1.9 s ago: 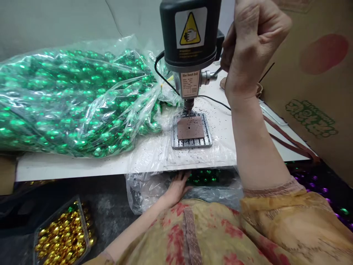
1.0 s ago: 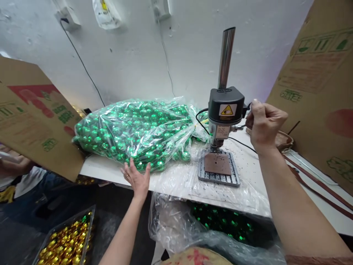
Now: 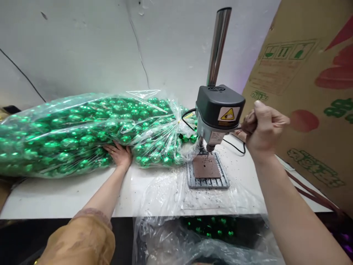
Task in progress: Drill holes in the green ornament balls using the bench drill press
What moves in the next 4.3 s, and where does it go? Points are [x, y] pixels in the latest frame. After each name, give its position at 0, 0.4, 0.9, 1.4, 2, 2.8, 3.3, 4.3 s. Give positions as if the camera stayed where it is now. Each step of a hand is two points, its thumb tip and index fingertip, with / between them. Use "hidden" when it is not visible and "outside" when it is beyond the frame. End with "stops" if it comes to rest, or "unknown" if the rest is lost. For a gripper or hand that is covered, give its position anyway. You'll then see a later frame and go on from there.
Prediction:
large clear bag of green balls: [94, 135] [102, 137] [95, 139] stops
drill press feed lever: [240, 128] [247, 132] [252, 129] [250, 133] [247, 135] [245, 135] [247, 133] [250, 130]
green ornament ball: hidden hidden hidden hidden hidden [178, 159] [197, 161] [207, 161]
left hand: [128, 146]/[113, 142] [129, 157]/[126, 151] [182, 159]/[178, 159] [167, 174]/[167, 174] [164, 177]/[160, 179] [183, 159]/[181, 152] [195, 156]/[192, 152] [211, 166]/[205, 155]
right hand: [256, 103]/[251, 124] [258, 103]/[248, 125] [260, 103]/[250, 126] [261, 106]/[248, 128] [262, 106]/[248, 127] [260, 106]/[247, 127] [264, 106]/[248, 127] [264, 105]/[251, 130]

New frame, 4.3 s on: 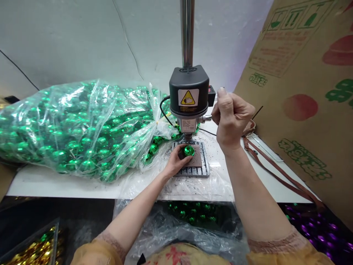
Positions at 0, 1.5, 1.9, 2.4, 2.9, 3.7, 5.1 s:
green ornament ball: [189, 151] [189, 152] [203, 200] hidden hidden hidden hidden
green ornament ball: hidden hidden hidden [156, 142] [159, 145] [184, 147] [189, 151]
left hand: [192, 156]/[188, 145] [193, 156]/[188, 146] [209, 213]/[203, 192] [153, 152]/[159, 148] [165, 149]/[164, 140] [188, 152]/[183, 141] [194, 156]/[187, 146]
right hand: [224, 87]/[216, 118] [218, 113]/[215, 137] [222, 88]/[213, 116] [222, 90]/[213, 117] [221, 91]/[214, 118] [221, 89]/[215, 118] [221, 113]/[216, 135]

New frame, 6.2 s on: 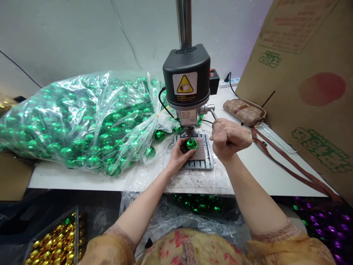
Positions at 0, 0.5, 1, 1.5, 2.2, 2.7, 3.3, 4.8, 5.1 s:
drill press feed lever: [214, 115] [216, 111] [214, 109] [214, 107] [217, 108] [217, 108] [218, 109] [214, 108] [213, 109]
green ornament ball: [191, 144] [196, 180] hidden hidden hidden hidden hidden hidden hidden
green ornament ball: hidden hidden [161, 134] [167, 135] [183, 144] [189, 144] [192, 144] [204, 189] hidden
left hand: [196, 149]/[190, 140] [203, 185]/[197, 171] [161, 136]/[164, 132] [166, 133]/[164, 129] [186, 147]/[184, 137] [193, 148]/[190, 137] [196, 150]/[189, 139] [213, 201]/[206, 181] [172, 149]/[177, 145]
right hand: [214, 124]/[221, 142] [225, 69]/[220, 101] [227, 70]/[216, 106] [226, 69]/[218, 107] [229, 74]/[218, 107] [228, 71]/[216, 106] [225, 95]/[219, 125] [227, 69]/[218, 104] [235, 70]/[217, 106]

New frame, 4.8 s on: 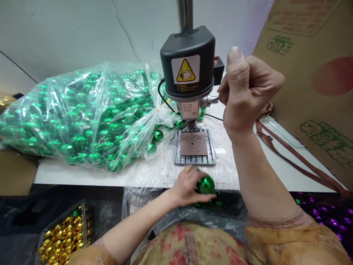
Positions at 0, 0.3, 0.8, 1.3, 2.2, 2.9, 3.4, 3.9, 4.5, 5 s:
drill press feed lever: [218, 98] [218, 99] [220, 98] [222, 96] [222, 100] [218, 104] [218, 106] [221, 97] [219, 96] [222, 94]
green ornament ball: [158, 135] [158, 135] [172, 132] [189, 135] [194, 139] [194, 139] [193, 139] [194, 157] hidden hidden
left hand: [215, 196]/[208, 176] [173, 144]/[178, 140] [170, 129]/[169, 126] [188, 139]/[182, 132] [197, 146]/[191, 134] [198, 145]/[191, 134] [197, 145]/[191, 135] [197, 161]/[190, 152] [173, 122]/[172, 121] [167, 130]/[170, 125]
right hand: [236, 47]/[223, 94] [246, 48]/[221, 96] [240, 46]/[223, 97] [237, 49]/[223, 96] [233, 88]/[223, 120] [225, 105]/[226, 130] [219, 116]/[223, 135] [231, 37]/[222, 90] [234, 31]/[221, 83] [238, 31]/[221, 84]

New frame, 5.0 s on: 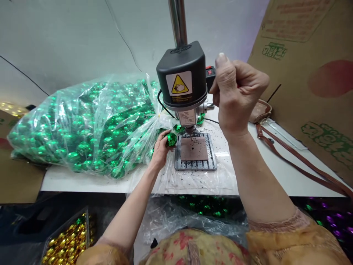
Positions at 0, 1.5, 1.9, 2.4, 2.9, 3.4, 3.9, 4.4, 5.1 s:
drill press feed lever: [213, 104] [215, 108] [214, 109] [213, 112] [214, 109] [213, 106] [213, 103] [215, 104] [216, 105]
green ornament ball: [172, 139] [193, 144] [193, 145] [193, 145] [192, 144] [205, 208] hidden hidden hidden
green ornament ball: hidden hidden hidden hidden hidden hidden [172, 131] [184, 142] [193, 145]
left hand: [167, 136]/[170, 131] [197, 150]/[191, 137] [196, 149]/[191, 138] [197, 149]/[191, 138] [196, 149]/[191, 138] [209, 211]/[206, 189] [177, 130]/[174, 127] [183, 142]/[180, 137] [197, 149]/[191, 139]
right hand: [221, 52]/[213, 94] [222, 94]/[216, 123] [221, 103]/[221, 130] [218, 114]/[221, 136] [223, 91]/[215, 121] [219, 59]/[212, 99] [219, 63]/[214, 101] [220, 64]/[213, 102] [224, 67]/[216, 104]

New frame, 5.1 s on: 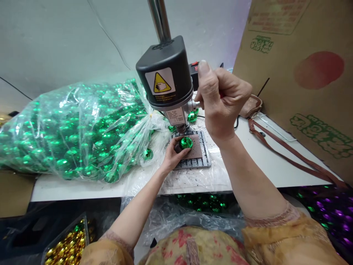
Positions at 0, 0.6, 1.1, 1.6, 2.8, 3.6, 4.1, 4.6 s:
green ornament ball: [173, 128] [173, 128] [173, 128] [173, 128] [170, 128] [181, 144] [185, 143] [186, 142]
left hand: [190, 147]/[184, 138] [191, 147]/[184, 138] [190, 148]/[184, 138] [190, 147]/[184, 138] [176, 130]/[174, 124] [185, 147]/[182, 137] [189, 146]/[184, 138] [192, 147]/[184, 138]
right hand: [200, 63]/[200, 103] [205, 101]/[207, 128] [204, 113]/[208, 134] [204, 101]/[203, 128] [198, 59]/[198, 99] [198, 60]/[200, 103] [198, 61]/[198, 98] [204, 85]/[202, 118]

